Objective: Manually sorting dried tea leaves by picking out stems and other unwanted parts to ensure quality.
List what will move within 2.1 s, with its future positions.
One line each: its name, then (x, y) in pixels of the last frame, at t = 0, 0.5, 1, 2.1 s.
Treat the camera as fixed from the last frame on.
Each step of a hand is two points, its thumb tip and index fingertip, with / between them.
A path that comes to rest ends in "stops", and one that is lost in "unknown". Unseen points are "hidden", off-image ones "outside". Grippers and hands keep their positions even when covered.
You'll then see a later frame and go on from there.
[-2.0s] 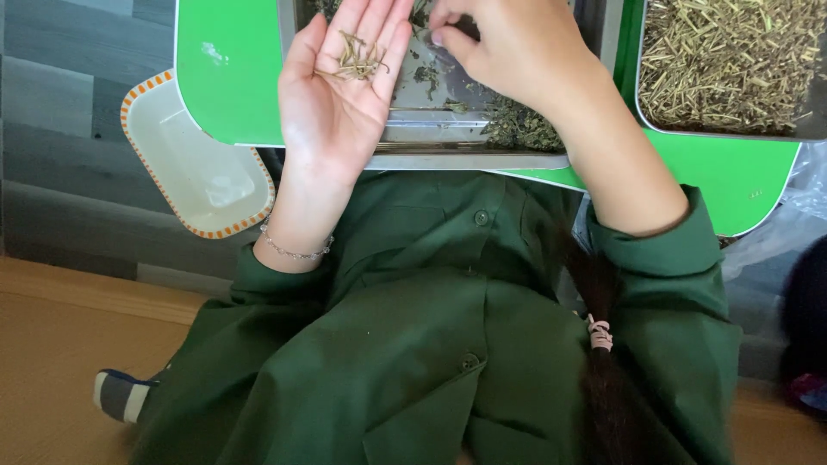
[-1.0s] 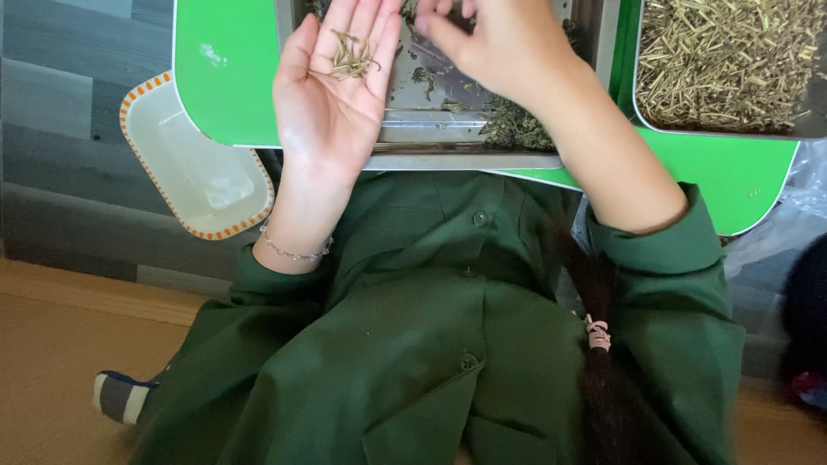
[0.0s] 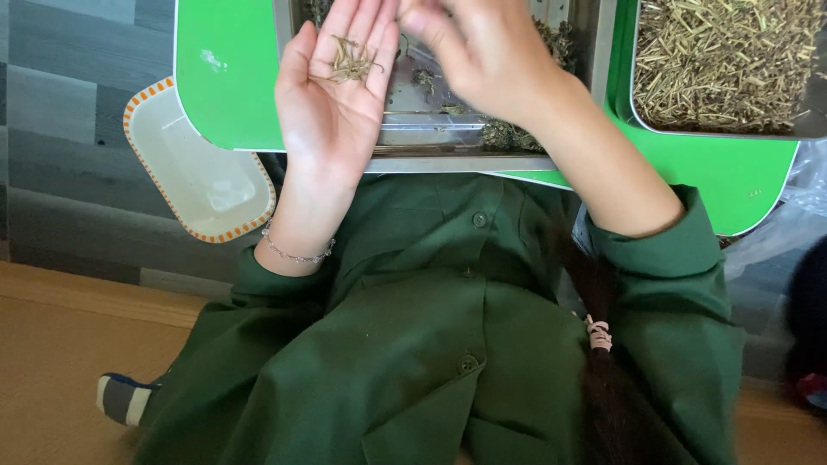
right hand: (404, 21)/(398, 29) (445, 5)/(479, 30) (455, 15)/(467, 31) (468, 24)/(457, 23)

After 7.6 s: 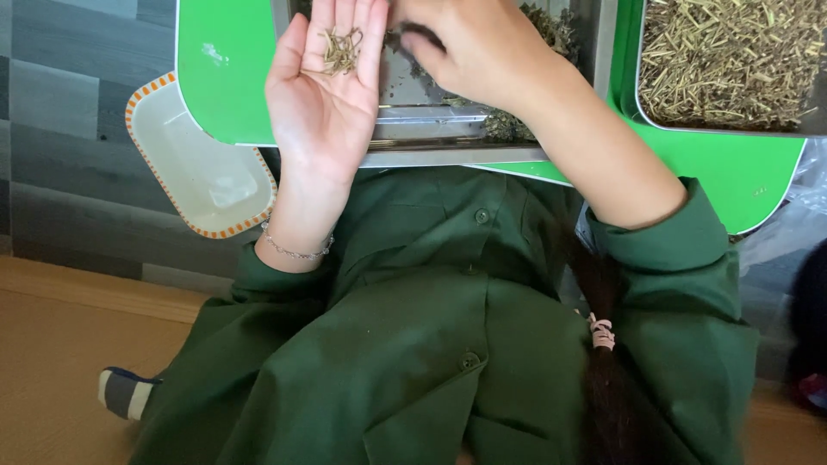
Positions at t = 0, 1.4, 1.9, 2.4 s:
left hand: (300, 24)/outside (319, 28)/outside (302, 21)/outside (299, 21)/outside

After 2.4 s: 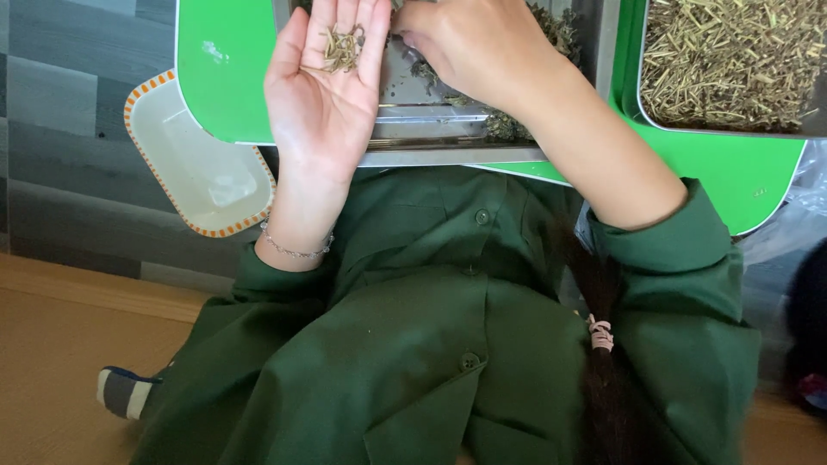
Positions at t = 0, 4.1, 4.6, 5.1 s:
right hand: (411, 26)/(419, 40) outside outside (395, 64)/(358, 19)

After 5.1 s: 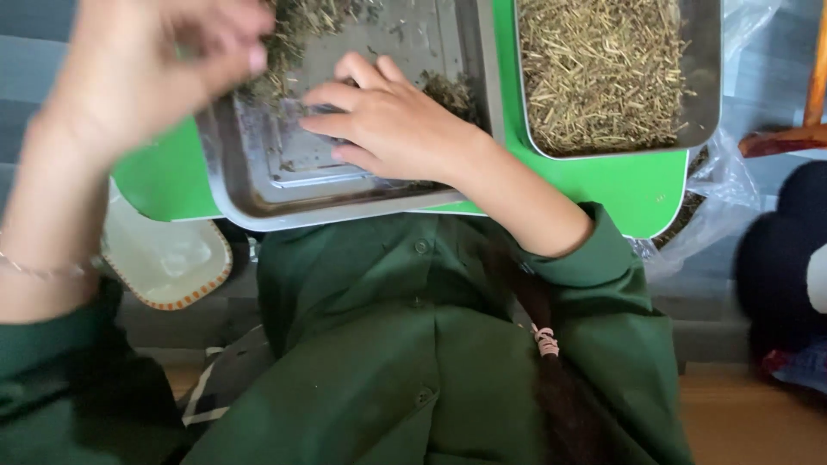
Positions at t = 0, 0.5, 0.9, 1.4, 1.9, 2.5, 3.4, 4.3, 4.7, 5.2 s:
small clump of dried tea leaves: (271, 78) (313, 107) (329, 119) (331, 134) stops
left hand: (260, 79)/(266, 49) (311, 124)/(325, 86) (312, 135)/(337, 100) (295, 108)/(343, 98) (299, 78)/(313, 62) (243, 107)/(254, 79) (253, 122)/(271, 83) (235, 107)/(265, 72) (214, 105)/(252, 76) (220, 106)/(255, 80)
right hand: (339, 150)/(303, 119) (363, 143)/(358, 127) (371, 175)/(369, 156) (374, 127)/(375, 108) (364, 131)/(360, 129) (374, 135)/(375, 134) (374, 153)/(365, 147) (356, 110)/(351, 111) (351, 146)/(359, 147) (350, 162)/(346, 149)

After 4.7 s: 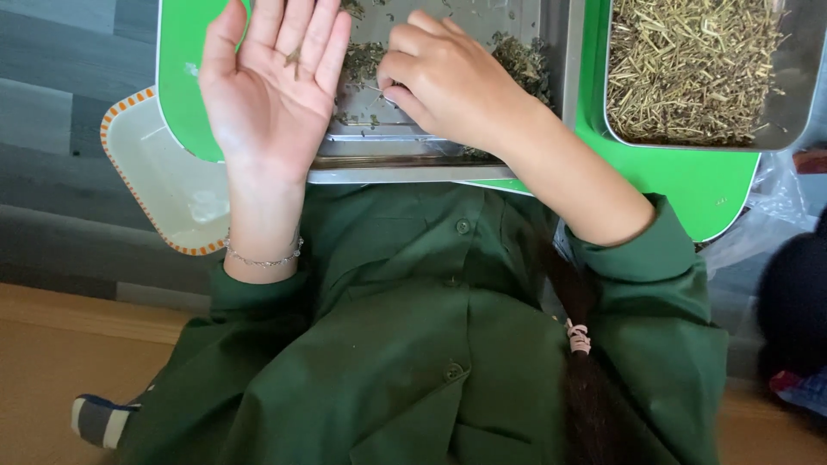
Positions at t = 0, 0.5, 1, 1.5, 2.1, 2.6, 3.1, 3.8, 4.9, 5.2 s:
small bunch of a few tea stems: (293, 59) (298, 63) (300, 63) (301, 63) (303, 63) (305, 64) (365, 93) (300, 62) (305, 67) (306, 68)
left hand: (236, 11)/outside (243, 14)/outside (245, 17)/outside (247, 17)/outside (249, 17)/outside (251, 16)/outside (331, 43)/(379, 12) (243, 27)/outside (240, 26)/outside (242, 26)/outside
right hand: (385, 84)/(394, 87) (381, 104)/(380, 87) (407, 82)/(402, 81) (407, 74)/(409, 86) (381, 86)/(381, 83) (421, 81)/(407, 83) (383, 52)/(377, 66) (415, 47)/(415, 61) (412, 72)/(423, 79) (419, 58)/(424, 66)

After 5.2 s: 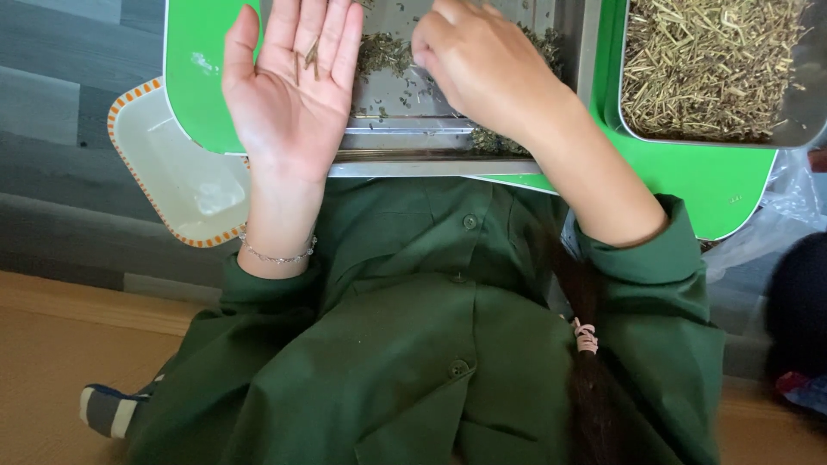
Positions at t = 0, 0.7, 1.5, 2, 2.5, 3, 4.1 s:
right hand: (426, 50)/(431, 58) (423, 39)/(428, 45) (408, 56)/(399, 64) (404, 66)/(396, 68) (428, 85)/(427, 90) (418, 87)/(432, 93) (414, 69)/(389, 51)

